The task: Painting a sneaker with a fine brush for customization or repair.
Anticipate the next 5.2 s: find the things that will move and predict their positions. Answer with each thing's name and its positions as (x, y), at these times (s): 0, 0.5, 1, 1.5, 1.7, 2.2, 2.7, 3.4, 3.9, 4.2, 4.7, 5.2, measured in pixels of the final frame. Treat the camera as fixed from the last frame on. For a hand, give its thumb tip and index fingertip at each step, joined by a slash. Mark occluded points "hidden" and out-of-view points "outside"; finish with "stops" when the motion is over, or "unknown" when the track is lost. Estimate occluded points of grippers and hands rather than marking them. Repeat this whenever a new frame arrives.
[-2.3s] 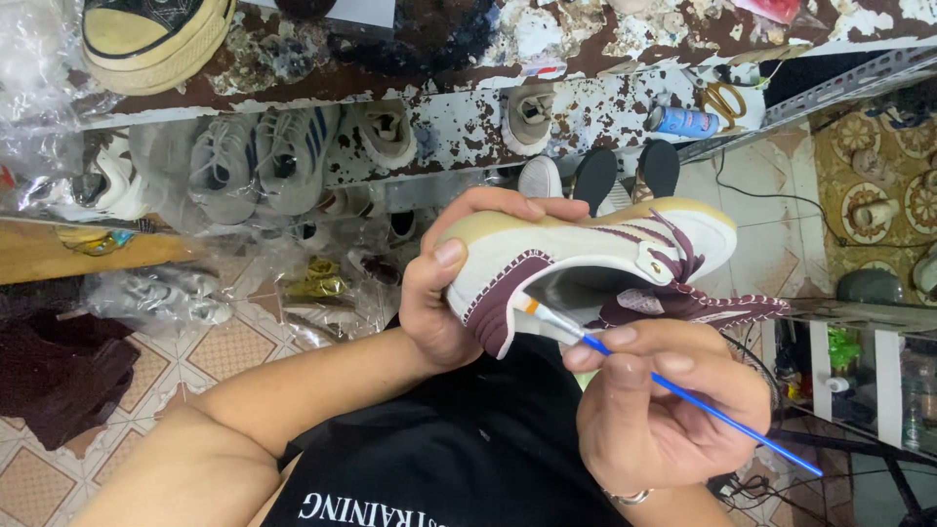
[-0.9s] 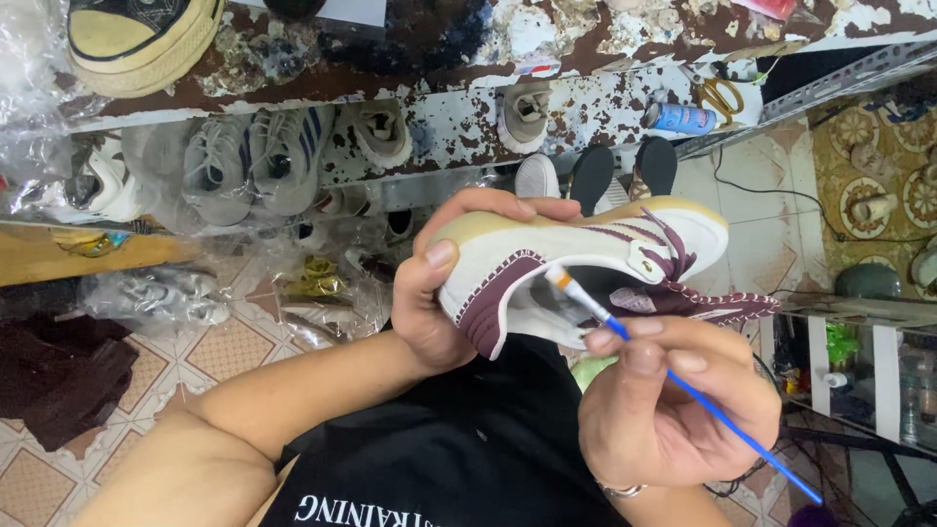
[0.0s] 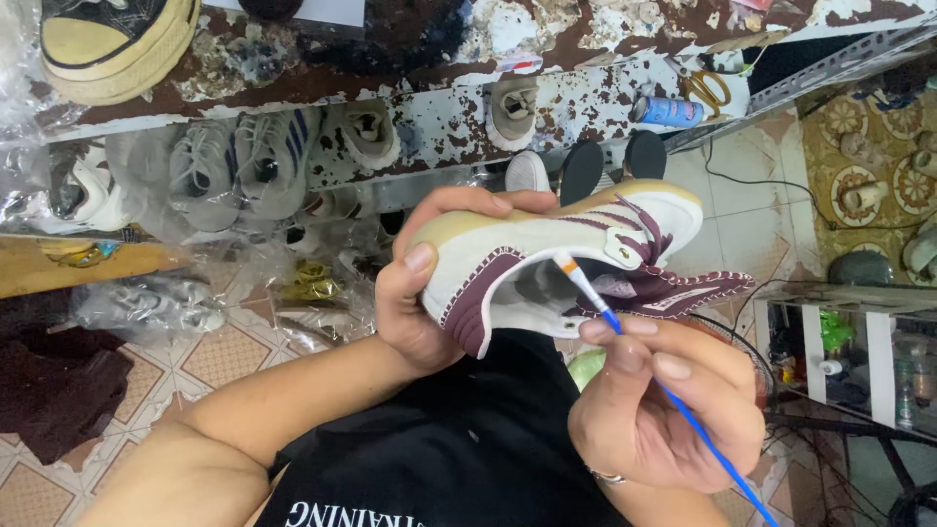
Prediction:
white and maroon sneaker: (556, 261) (551, 260) (545, 254) (543, 250) (541, 250) (544, 247) (547, 249) (558, 253) (547, 314) (548, 351) stops
blue-handled paintbrush: (666, 389) (677, 393) (660, 398) (669, 395) (676, 395) (673, 380) (764, 364) (756, 354) (849, 324) (733, 285) (717, 301) (775, 336)
left hand: (424, 248)/(503, 217) (423, 254)/(499, 213) (422, 263)/(493, 217) (419, 260)/(489, 210) (418, 258)/(486, 211) (405, 243)/(479, 203) (404, 201)/(474, 188) (426, 191)/(493, 192) (466, 134)/(542, 176) (501, 146)/(567, 193) (507, 142)/(561, 188) (507, 145)/(566, 194)
right hand: (642, 333)/(688, 355) (636, 333)/(685, 350) (630, 336)/(682, 355) (635, 330)/(687, 346) (649, 338)/(700, 355) (644, 326)/(689, 335) (756, 331)/(790, 353) (744, 330)/(773, 341) (821, 293)/(906, 296) (694, 256)/(761, 244) (667, 261)/(731, 251) (688, 282)/(756, 265)

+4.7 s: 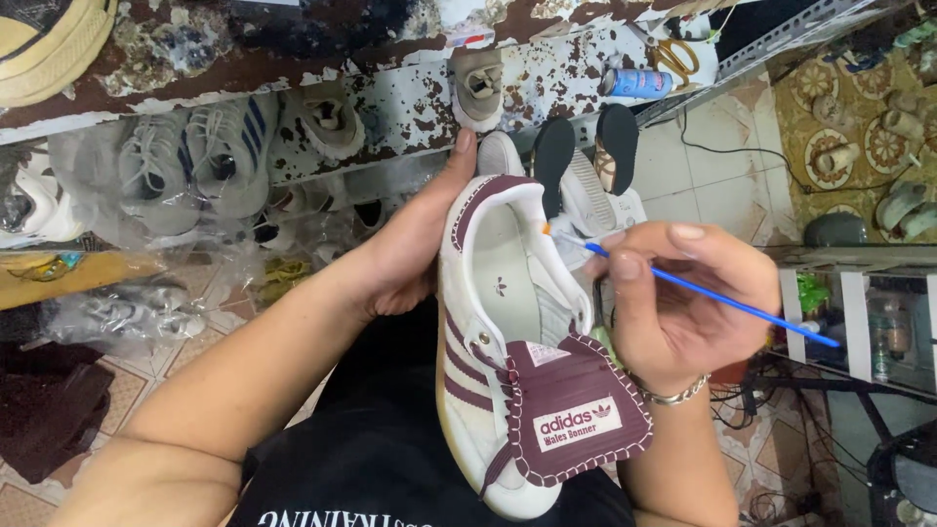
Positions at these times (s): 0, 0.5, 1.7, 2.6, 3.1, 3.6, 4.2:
white and maroon sneaker: (524, 346) (522, 347) (529, 360) (536, 366) (536, 373) (517, 356) (536, 372)
blue-handled paintbrush: (685, 284) (742, 317) (660, 233) (679, 233) (688, 201) (813, 297) (734, 333)
left hand: (465, 135)/(530, 177) (465, 137)/(535, 183) (500, 149)/(565, 220) (512, 166)/(571, 226) (523, 181)/(571, 232) (491, 169)/(537, 211) (543, 170)/(598, 254)
right hand: (634, 246)/(695, 232) (655, 266)/(720, 245) (622, 274)/(559, 255) (621, 282)/(561, 261) (620, 263)/(562, 243) (798, 293)/(803, 268) (729, 327)/(769, 306)

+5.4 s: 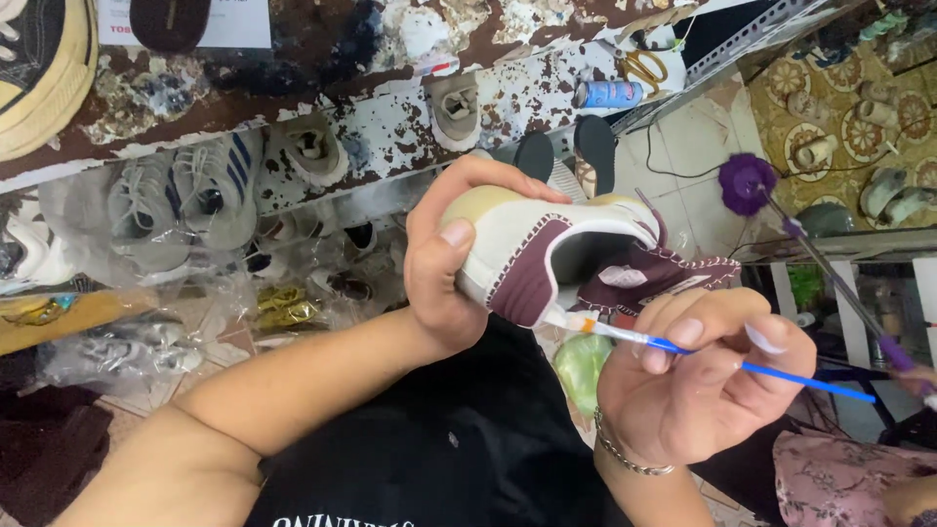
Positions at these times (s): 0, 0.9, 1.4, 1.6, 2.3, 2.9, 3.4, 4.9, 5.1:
white and maroon sneaker: (564, 258) (565, 256) (561, 259) (558, 261) (547, 266) (543, 271) (542, 273) stops
blue-handled paintbrush: (714, 359) (717, 363) (711, 343) (712, 339) (707, 348) (707, 360) (713, 363) (723, 359) (729, 361)
left hand: (458, 225)/(527, 201) (460, 238)/(518, 197) (462, 249)/(519, 204) (462, 254)/(520, 207) (456, 272)/(522, 217) (462, 289)/(527, 224) (460, 296)/(526, 230) (457, 304)/(529, 227) (458, 304)/(526, 226)
right hand: (720, 360)/(754, 326) (719, 369)/(752, 337) (729, 348)/(738, 313) (738, 349)/(732, 323) (729, 358)/(732, 326) (713, 364)/(735, 333) (711, 359)/(748, 341) (714, 350)/(745, 339) (719, 347)/(749, 336)

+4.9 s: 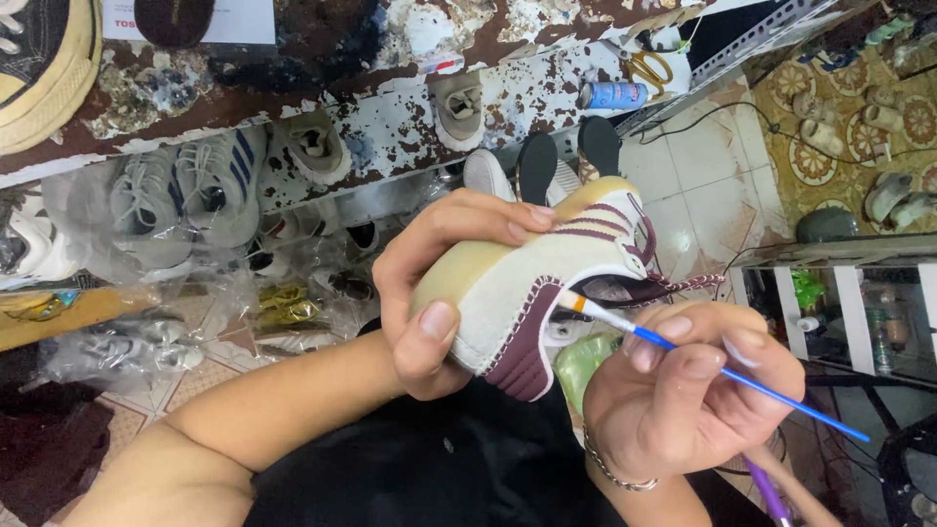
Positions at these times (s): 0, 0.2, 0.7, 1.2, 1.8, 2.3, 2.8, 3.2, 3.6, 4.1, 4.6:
white and maroon sneaker: (527, 284) (525, 284) (528, 281) (515, 294) (517, 297) (516, 301) (517, 304) (515, 305) (515, 308) (512, 307) (513, 284)
left hand: (446, 312)/(518, 236) (447, 313)/(516, 235) (456, 300)/(518, 235) (472, 298)/(520, 230) (475, 300)/(525, 230) (475, 302)/(524, 233) (474, 310)/(524, 240) (475, 314)/(523, 240) (474, 317)/(523, 241) (472, 313)/(522, 243) (444, 229)/(501, 219)
right hand: (702, 356)/(731, 345) (707, 354)/(736, 343) (730, 380)/(740, 345) (733, 368)/(748, 315) (727, 360)/(739, 315) (723, 370)/(739, 324) (714, 370)/(739, 319) (710, 366)/(737, 316) (711, 363)/(738, 318) (713, 350)/(740, 312) (706, 372)/(737, 341)

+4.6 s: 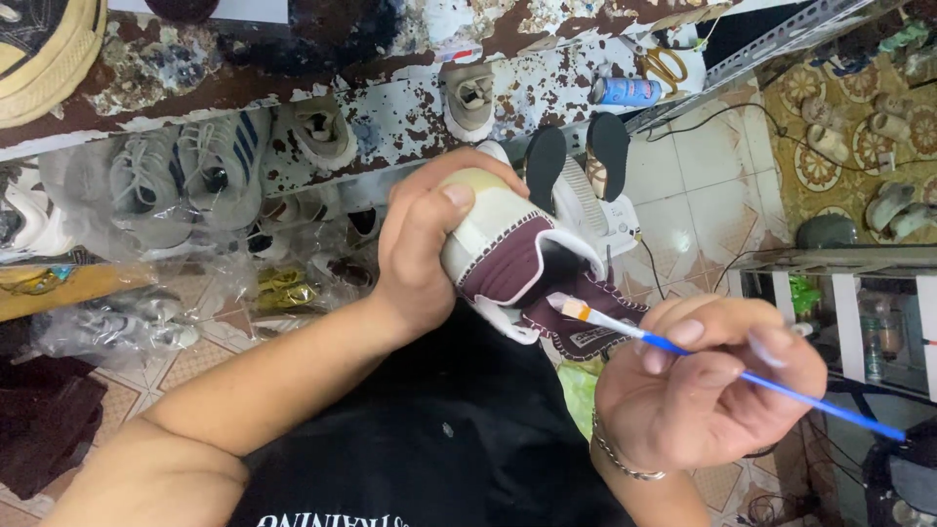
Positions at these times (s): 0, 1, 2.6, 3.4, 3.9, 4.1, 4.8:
white and maroon sneaker: (527, 266) (532, 264) hidden hidden (452, 186) (466, 172) (667, 290)
blue-handled paintbrush: (725, 367) (702, 402) hidden hidden hidden hidden (878, 410)
right hand: (722, 367)/(756, 337) (669, 382)/(731, 377) unknown

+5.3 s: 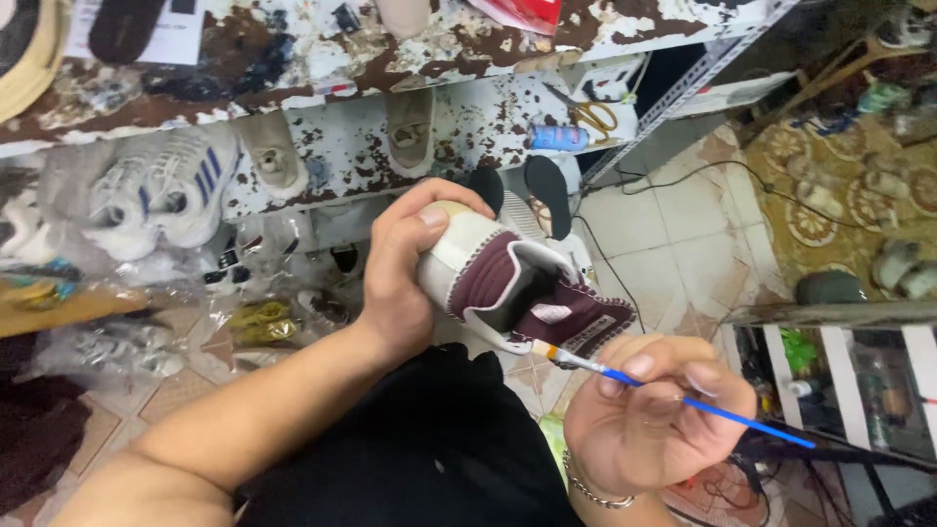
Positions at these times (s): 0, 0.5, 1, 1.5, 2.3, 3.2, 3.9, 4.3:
white and maroon sneaker: (512, 285) (529, 301) (504, 299) (487, 296) (482, 303) (481, 303) stops
blue-handled paintbrush: (671, 394) (705, 366) (683, 340) (664, 324) (668, 331) (670, 324) (671, 318) (676, 306)
left hand: (427, 221)/(477, 217) (451, 247)/(495, 237) (415, 263)/(459, 242) (395, 274)/(437, 247) (391, 284)/(434, 255) (389, 292)/(429, 256) (391, 295)/(431, 259) (394, 299)/(433, 262)
right hand: (664, 395)/(693, 372) (685, 366)/(721, 334) (657, 340)/(694, 298) (639, 325)/(672, 284) (639, 330)/(672, 293) (640, 324)/(673, 285) (645, 319)/(678, 280) (651, 309)/(684, 271)

